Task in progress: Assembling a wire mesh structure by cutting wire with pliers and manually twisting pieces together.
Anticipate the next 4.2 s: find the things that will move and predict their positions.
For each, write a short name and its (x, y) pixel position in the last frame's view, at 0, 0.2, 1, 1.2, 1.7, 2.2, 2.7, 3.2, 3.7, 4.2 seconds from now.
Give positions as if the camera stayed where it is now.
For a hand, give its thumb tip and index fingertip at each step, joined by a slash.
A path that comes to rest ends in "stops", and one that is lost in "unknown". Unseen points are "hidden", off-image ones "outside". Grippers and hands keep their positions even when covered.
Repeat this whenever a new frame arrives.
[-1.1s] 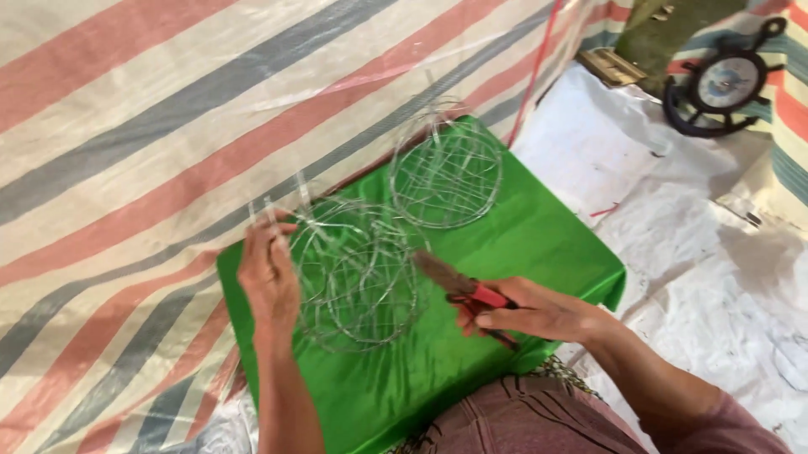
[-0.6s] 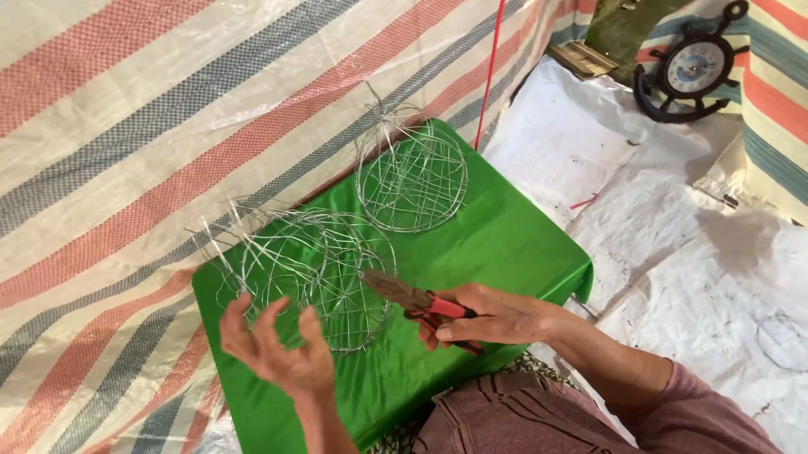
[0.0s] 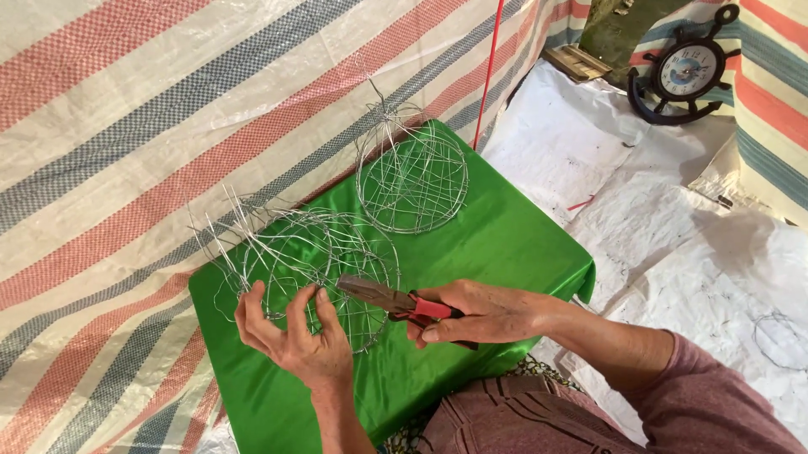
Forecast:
red-handled pliers: (407, 306) (400, 306) (391, 285) (393, 284) (376, 287) (391, 287) (383, 272) (363, 270) (345, 276) (356, 272)
unfinished wire mesh basket: (321, 277) (318, 273) (317, 272) (315, 273) (311, 274) (279, 300) (290, 290) (287, 295) stops
left hand: (317, 286)/(309, 286) (314, 292)/(299, 293) (313, 291)/(307, 290) (306, 300)/(298, 298) (364, 329)/(363, 305) (277, 330)/(270, 327) (290, 296)/(272, 293) (300, 290)/(297, 295) stops
right hand: (422, 335)/(416, 338) (417, 335)/(411, 336) (407, 315)/(411, 319) (411, 310)/(424, 310) (407, 322)/(397, 314) (418, 313)/(403, 308) (411, 300)/(397, 294) (394, 306)/(381, 291) (378, 307)/(360, 275) (387, 303)/(374, 275)

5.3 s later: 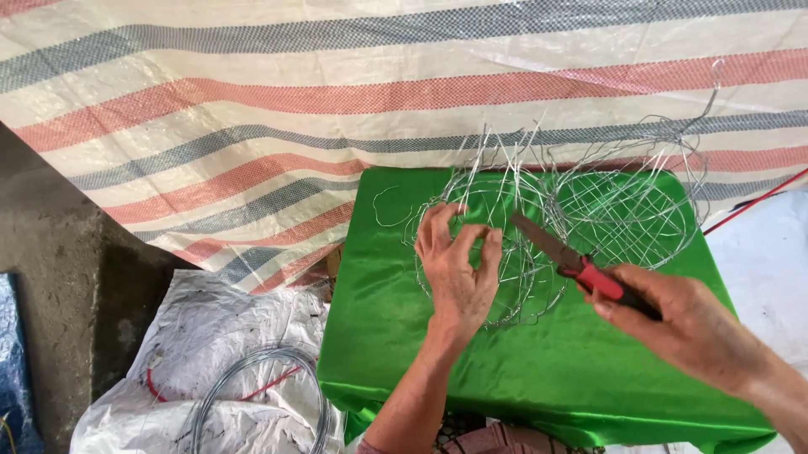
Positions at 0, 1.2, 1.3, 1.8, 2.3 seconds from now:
red-handled pliers: (574, 264) (571, 245) (571, 244) stops
left hand: (496, 232)/(490, 235) (491, 224)/(493, 238) (492, 224)/(494, 238) (498, 220)/(491, 237) (500, 216)/(494, 233)
right hand: (602, 319)/(591, 306) (593, 294)/(591, 265) (595, 293)/(599, 259) (589, 289)/(578, 227) (586, 287)/(573, 227)

